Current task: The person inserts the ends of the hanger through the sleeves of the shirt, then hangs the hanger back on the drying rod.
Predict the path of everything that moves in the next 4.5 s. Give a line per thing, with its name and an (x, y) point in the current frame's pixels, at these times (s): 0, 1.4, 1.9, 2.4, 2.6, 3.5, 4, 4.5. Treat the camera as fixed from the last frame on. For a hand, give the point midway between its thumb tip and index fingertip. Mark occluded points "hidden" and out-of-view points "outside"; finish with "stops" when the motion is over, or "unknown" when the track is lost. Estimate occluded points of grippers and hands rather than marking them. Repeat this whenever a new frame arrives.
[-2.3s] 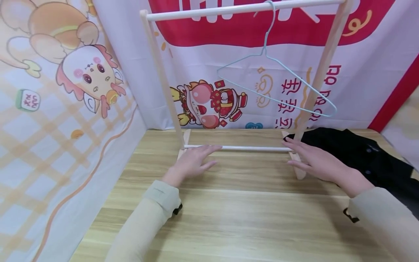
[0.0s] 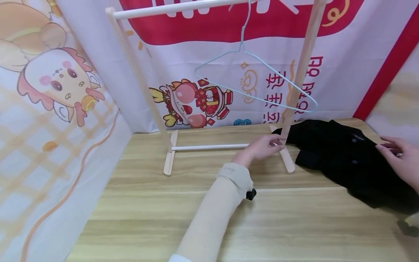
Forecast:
black collared shirt: (347, 162) (347, 162) (358, 161) (363, 172) (365, 171) (369, 170) stops
left hand: (281, 142) (312, 161) (318, 171) (322, 183) (321, 176) (319, 145) (316, 147) (315, 164)
right hand: (376, 140) (368, 163) unknown

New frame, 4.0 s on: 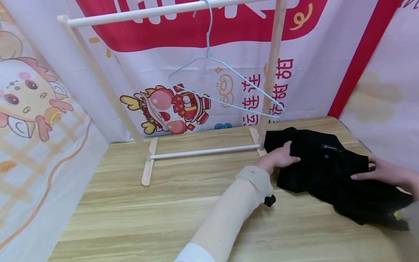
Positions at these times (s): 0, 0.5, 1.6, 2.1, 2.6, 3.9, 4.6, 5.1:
black collared shirt: (331, 173) (329, 174) (333, 181) (334, 188) (326, 191) (322, 193) (293, 190) (257, 186)
left hand: (292, 148) (292, 165) (291, 159) (289, 165) (270, 174) (275, 171) (244, 166) (211, 167)

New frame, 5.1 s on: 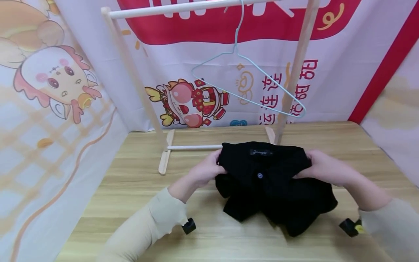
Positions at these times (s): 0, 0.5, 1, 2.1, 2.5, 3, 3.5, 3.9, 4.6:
black collared shirt: (272, 183) (239, 179) (233, 190) (231, 189) (230, 190) (229, 184) (226, 178) (224, 186) (228, 189)
left hand: (228, 161) (196, 161) (190, 173) (186, 174) (188, 171) (184, 161) (171, 143) (185, 154) (187, 181)
right hand: (287, 171) (256, 166) (247, 175) (252, 171) (247, 169) (249, 156) (252, 144) (244, 152) (251, 165)

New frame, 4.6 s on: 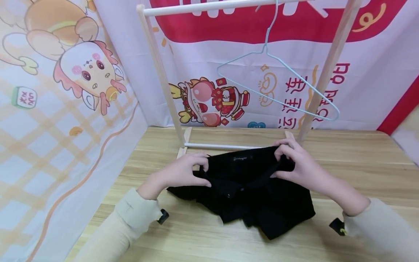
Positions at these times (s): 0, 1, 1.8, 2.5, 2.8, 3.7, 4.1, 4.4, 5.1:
black collared shirt: (245, 191) (248, 183) (244, 185) (246, 191) (247, 190) (247, 189) (248, 189) (246, 187) (243, 189)
left hand: (204, 179) (194, 155) (187, 153) (212, 156) (208, 150) (214, 144) (217, 167) (208, 164) (192, 153)
right hand: (271, 168) (279, 150) (287, 154) (276, 161) (279, 159) (283, 168) (295, 156) (292, 154) (287, 166)

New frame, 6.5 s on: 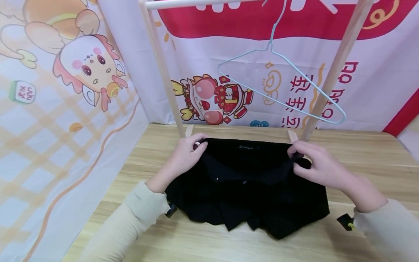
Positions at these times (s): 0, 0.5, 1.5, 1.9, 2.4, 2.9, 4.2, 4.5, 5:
light blue wire hanger: (274, 72) (274, 72) (274, 72) (274, 72) (274, 72) (275, 71) (273, 71) (274, 65) (270, 64)
left hand: (206, 143) (204, 152) (207, 153) (207, 154) (207, 156) (206, 157) stops
right hand: (286, 161) (282, 161) (279, 160) (282, 149) (301, 106) (313, 83) (314, 82) (318, 77) (324, 85)

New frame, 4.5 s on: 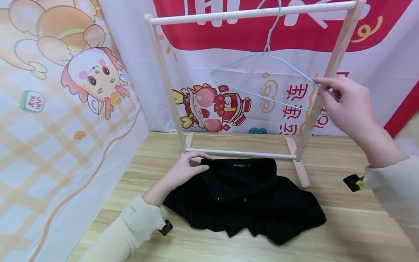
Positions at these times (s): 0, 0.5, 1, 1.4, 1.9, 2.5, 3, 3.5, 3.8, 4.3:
light blue wire hanger: (270, 75) (267, 74) (272, 95) (282, 125) (296, 149) (301, 157) (286, 159) (259, 163) (244, 164) (242, 164)
left hand: (206, 162) (205, 161) (207, 161) (208, 165) (205, 162) (203, 150) (206, 148) (211, 147) (211, 148) (207, 152)
right hand: (312, 87) (318, 94) (319, 119) (328, 139) (347, 156) (353, 163) (342, 167) (314, 174) (296, 175) (288, 175)

